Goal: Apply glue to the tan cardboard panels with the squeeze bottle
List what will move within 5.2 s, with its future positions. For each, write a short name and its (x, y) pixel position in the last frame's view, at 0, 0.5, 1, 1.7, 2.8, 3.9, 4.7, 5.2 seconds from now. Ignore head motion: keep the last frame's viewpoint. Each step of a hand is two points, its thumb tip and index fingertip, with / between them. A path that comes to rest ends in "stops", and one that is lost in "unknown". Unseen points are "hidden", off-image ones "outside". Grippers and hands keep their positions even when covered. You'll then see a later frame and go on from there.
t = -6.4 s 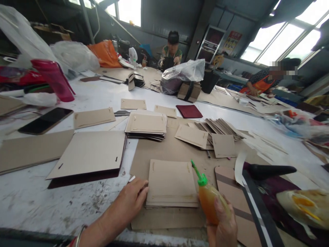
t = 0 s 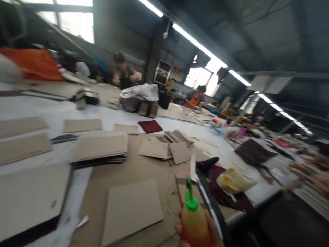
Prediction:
glue squeeze bottle with green nozzle: hidden (193, 214) (150, 198) (141, 197) (177, 193) (178, 189) (146, 201) (149, 191)

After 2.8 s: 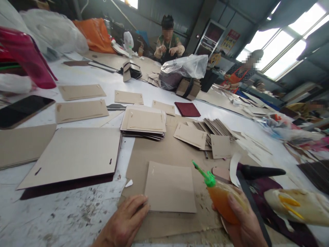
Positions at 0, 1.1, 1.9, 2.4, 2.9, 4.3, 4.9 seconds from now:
glue squeeze bottle with green nozzle: (224, 201) (220, 192) (185, 192) (191, 184) (195, 238) outside (212, 217)
left hand: (138, 214)/(150, 208) (140, 216)/(149, 208) (138, 216)/(148, 209) (137, 219)/(148, 209) (134, 225)/(146, 213) (133, 228)/(147, 214) (138, 210)/(145, 197)
right hand: (228, 193)/(227, 187) (216, 191)/(225, 185) (182, 191)/(188, 180) (196, 174)/(195, 171) (189, 240)/(198, 220) outside/(231, 240) (216, 211)/(217, 204)

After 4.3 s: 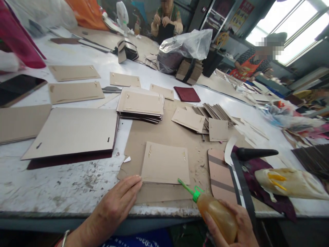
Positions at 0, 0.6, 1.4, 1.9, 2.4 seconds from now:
glue squeeze bottle with green nozzle: (217, 215) (203, 186) (199, 183) (201, 183) (205, 183)
left hand: (131, 194)/(144, 183) (135, 179)/(142, 170) (139, 176)/(148, 168) (154, 166)/(149, 168) (152, 165)/(138, 171)
right hand: (206, 216)/(218, 202) (206, 181)/(209, 177) (203, 180)/(205, 176) unknown

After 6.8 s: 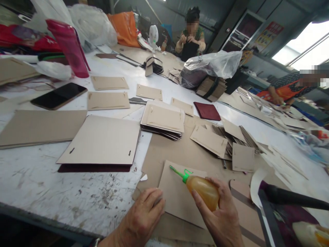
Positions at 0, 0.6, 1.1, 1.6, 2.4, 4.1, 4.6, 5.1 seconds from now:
glue squeeze bottle with green nozzle: (203, 192) (200, 186) (201, 194) (216, 206) (248, 230) hidden hidden hidden
left hand: (161, 206)/(167, 203) (160, 206)/(166, 202) (160, 207)/(166, 202) (159, 207)/(166, 203) (158, 209)/(167, 203) (156, 211)/(162, 211) stops
right hand: (197, 190)/(206, 179) (196, 185)/(202, 177) (196, 193)/(203, 183) (222, 196)/(218, 189) (242, 226)/(251, 220) unknown

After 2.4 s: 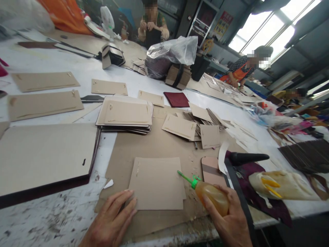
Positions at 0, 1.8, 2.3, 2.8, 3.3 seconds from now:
glue squeeze bottle with green nozzle: (212, 198) hidden hidden hidden (204, 223)
left hand: (127, 212)/(138, 201) (122, 216)/(130, 212) (122, 217)/(131, 212) (122, 216)/(131, 211) (124, 197)/(127, 189)

